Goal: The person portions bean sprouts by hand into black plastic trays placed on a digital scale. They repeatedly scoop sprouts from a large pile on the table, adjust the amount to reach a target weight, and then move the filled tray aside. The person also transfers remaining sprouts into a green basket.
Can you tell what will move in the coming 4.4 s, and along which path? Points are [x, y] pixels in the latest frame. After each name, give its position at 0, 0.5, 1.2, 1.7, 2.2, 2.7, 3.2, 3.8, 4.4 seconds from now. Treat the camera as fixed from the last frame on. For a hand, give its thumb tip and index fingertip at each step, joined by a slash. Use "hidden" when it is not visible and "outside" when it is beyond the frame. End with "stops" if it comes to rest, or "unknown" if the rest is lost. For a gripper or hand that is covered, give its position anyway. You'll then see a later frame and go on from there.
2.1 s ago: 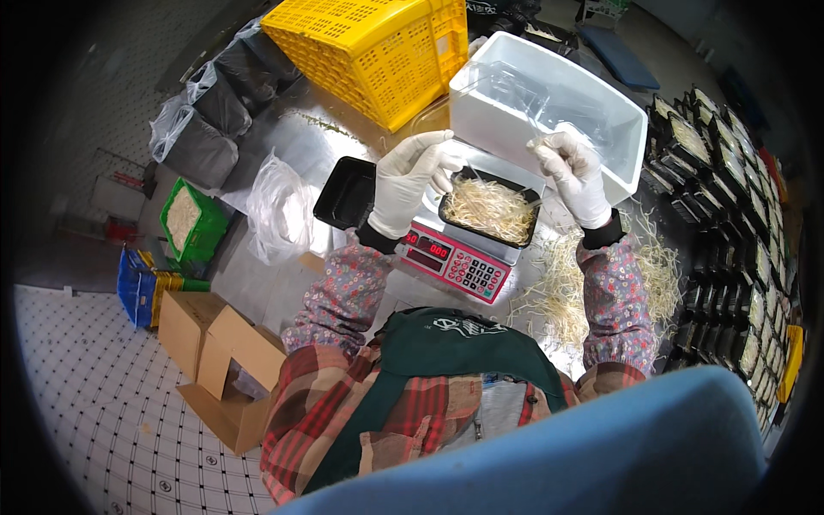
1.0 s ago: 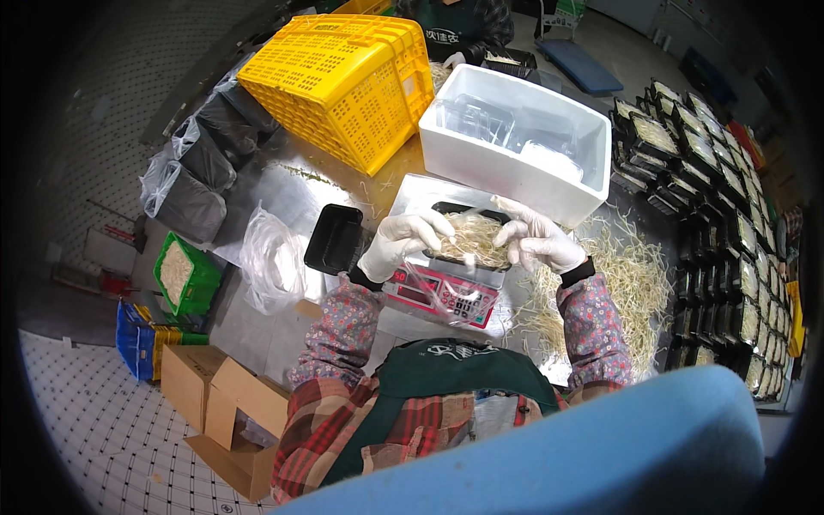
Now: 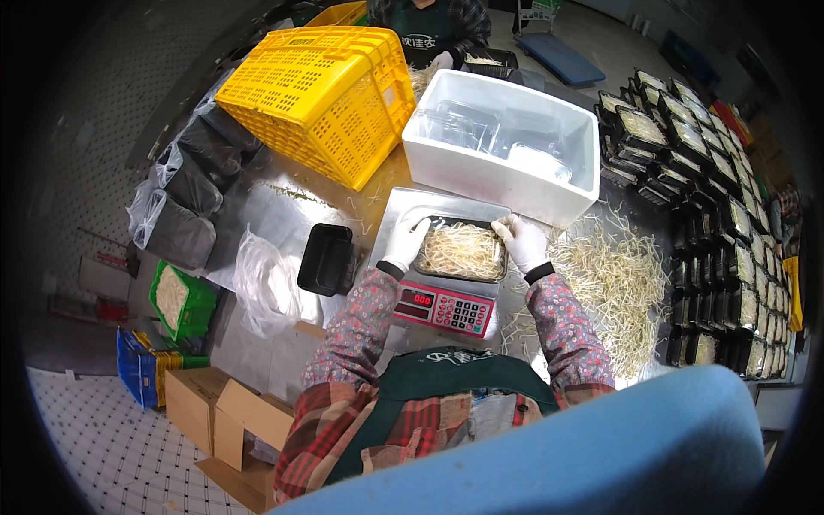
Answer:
clear plastic lid: [461, 250] [460, 247] [454, 244] [451, 244] [464, 241] [484, 255] [682, 345] [720, 351] [720, 351]
black tray full of bean sprouts: [461, 250] [460, 247] [454, 244] [451, 245] [464, 242] [483, 256] [680, 344] [717, 351] [717, 351]
black plastic tray: [327, 259] [327, 259] [327, 259] [327, 259] [327, 259] [324, 244] [355, 201] [440, 228] [438, 223]
left hand: [427, 222]/[424, 217] [425, 222]/[426, 218] [411, 251]/[413, 257] [458, 270]/[464, 280] [359, 258]/[351, 256] [330, 253]/[328, 250] [361, 232]/[356, 224] [452, 267]/[458, 232] [538, 332]/[550, 311]
right hand: [495, 226]/[502, 226] [496, 218]/[500, 225] [494, 258]/[501, 277] [417, 231]/[430, 199] [495, 186]/[498, 185] [515, 258]/[512, 258] [673, 370]/[668, 367] [703, 372]/[699, 372] [561, 343]/[572, 325]

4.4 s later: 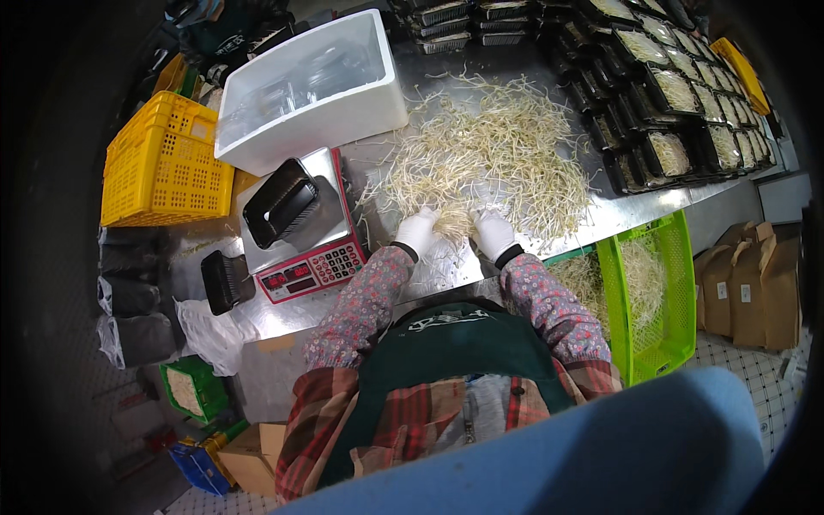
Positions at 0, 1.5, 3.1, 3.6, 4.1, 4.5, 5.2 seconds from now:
small handful of bean sprouts: [453, 224] [488, 208] [288, 219] stops
loose pile of bean sprouts: [483, 161] [483, 161] [483, 161] [485, 146] [503, 153] stops
left hand: [438, 237]/[439, 211] [258, 231]/[251, 230] [264, 251]/[253, 245] [272, 286]/[265, 274] [374, 245]/[370, 226] [427, 244]/[423, 223] [417, 250]/[414, 234]
right hand: [472, 234]/[473, 211] [481, 198]/[477, 186] [416, 174]/[418, 158] [455, 179]/[453, 158] [414, 175]/[411, 159] [527, 178]/[531, 164] [482, 153]/[483, 140]

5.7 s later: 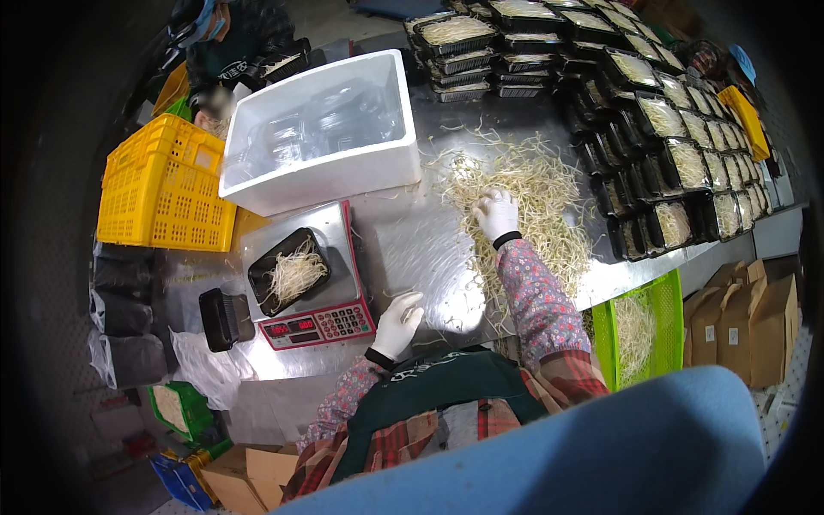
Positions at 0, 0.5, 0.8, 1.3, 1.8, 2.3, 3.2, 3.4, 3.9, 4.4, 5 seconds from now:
left hand: [420, 310]/[419, 295] [444, 305]/[443, 282] [460, 297]/[454, 258] [491, 246]/[486, 221] [468, 237]/[470, 212] [477, 225]/[477, 194] [465, 278]/[472, 233] [470, 261]/[474, 217] [487, 243]/[485, 231] [510, 256]/[514, 245] [464, 279]/[448, 232]
right hand: [477, 210]/[481, 205] [603, 289]/[601, 288] [588, 333]/[605, 329] [550, 280]/[568, 262] [551, 260]/[564, 243] [509, 246]/[514, 224] [508, 288]/[507, 239] [507, 265]/[507, 224] [489, 251]/[508, 226] [574, 270]/[580, 255] [588, 280]/[607, 267]

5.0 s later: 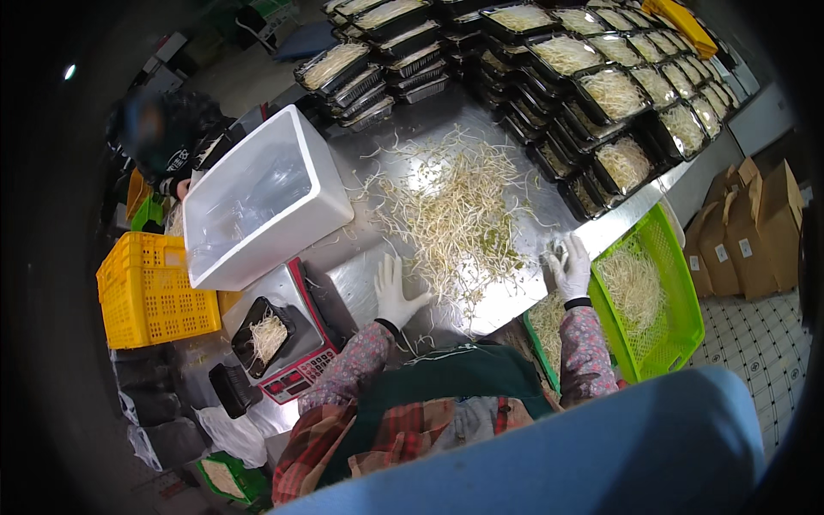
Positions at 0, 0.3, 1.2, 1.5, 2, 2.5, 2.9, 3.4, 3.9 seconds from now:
loose pile of bean sprouts: [453, 216] [460, 210] [445, 219] [449, 239] [451, 250] [458, 246] stops
left hand: [427, 295]/[397, 256] [418, 228]/[385, 202] [395, 174]/[376, 157] [430, 187]/[419, 167] [433, 281]/[420, 229] [436, 284]/[432, 241] [480, 269]/[481, 247] [557, 331]/[572, 280] [456, 317]/[422, 283]
right hand: [558, 255]/[574, 234] [506, 196]/[526, 174] [460, 153]/[460, 137] [430, 185]/[433, 173] [452, 247]/[462, 200] [465, 286]/[465, 234] [488, 270]/[492, 243] [645, 300]/[672, 276] [479, 323]/[487, 265]

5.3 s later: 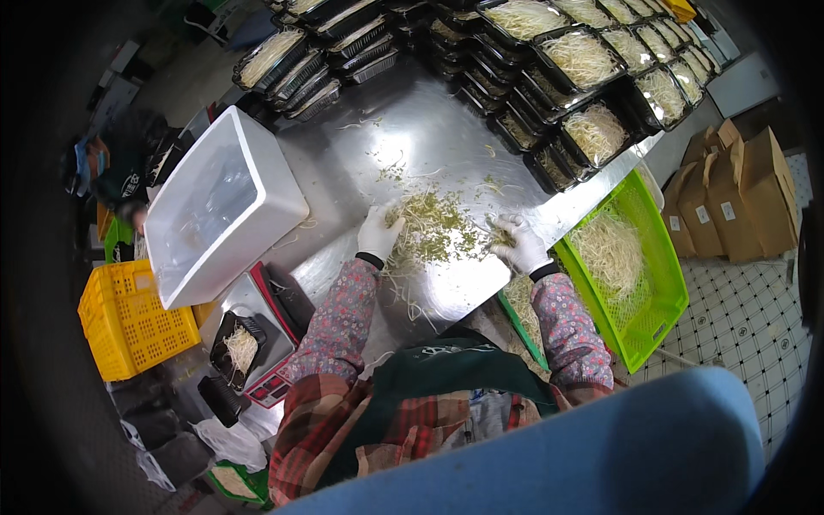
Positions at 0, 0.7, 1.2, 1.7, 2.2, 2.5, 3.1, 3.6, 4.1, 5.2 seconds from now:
loose pile of bean sprouts: [435, 229] [420, 234] [426, 215] [407, 227] [412, 225] [450, 254] [494, 240] hidden hidden hidden
lime green plastic basket: [623, 267] [623, 267] [623, 267] [623, 267] [623, 267] [623, 267] [623, 267] [623, 267] [623, 267] [606, 341]
left hand: [401, 215]/[395, 207] [518, 311]/[520, 255] [446, 246]/[402, 209] [370, 230]/[342, 215] [406, 233]/[362, 202] [463, 290]/[433, 240] [493, 270]/[492, 214] [517, 236]/[502, 197] [532, 350]/[543, 336] [556, 287]/[544, 284]
right hand: [491, 248]/[492, 222] [618, 267]/[631, 249] [445, 211]/[451, 184] [380, 189]/[371, 168] [379, 201]/[368, 192] [449, 241]/[439, 228] [517, 268]/[524, 246] [590, 363]/[597, 354] [582, 341]/[607, 333] [619, 403]/[610, 408]

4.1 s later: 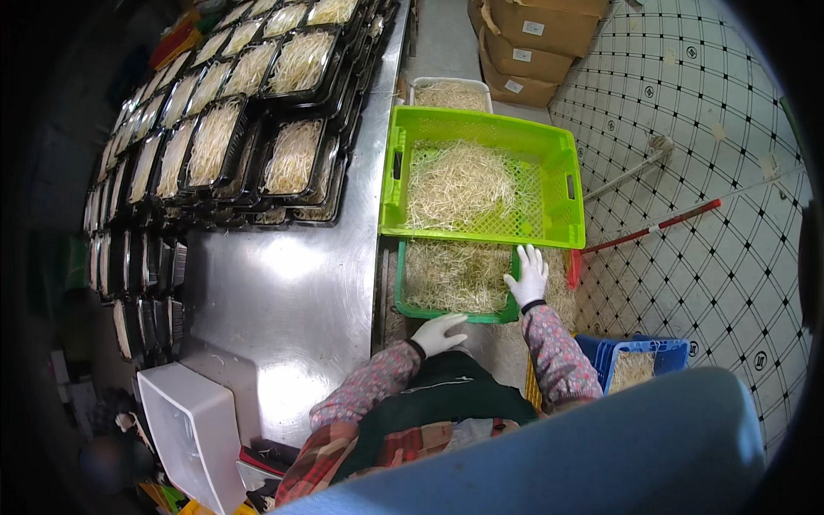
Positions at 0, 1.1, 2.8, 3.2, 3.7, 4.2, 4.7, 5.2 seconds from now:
lime green plastic basket: [483, 178] [524, 256] [520, 247] [527, 248] [543, 252] [549, 258] [540, 257] [528, 264]
left hand: [462, 335]/[462, 314] [436, 266]/[428, 272] [428, 266]/[422, 270] [439, 271]/[430, 274] [453, 273]/[445, 275] [464, 272]/[454, 272] [460, 271]/[450, 274] [437, 287]/[431, 291]
right hand: [506, 277]/[519, 248] [611, 271]/[610, 280] [614, 258]/[614, 266] [623, 255]/[624, 262] [628, 259]/[628, 266] [633, 265]/[634, 275] [627, 276]/[623, 284] [619, 271]/[620, 280]

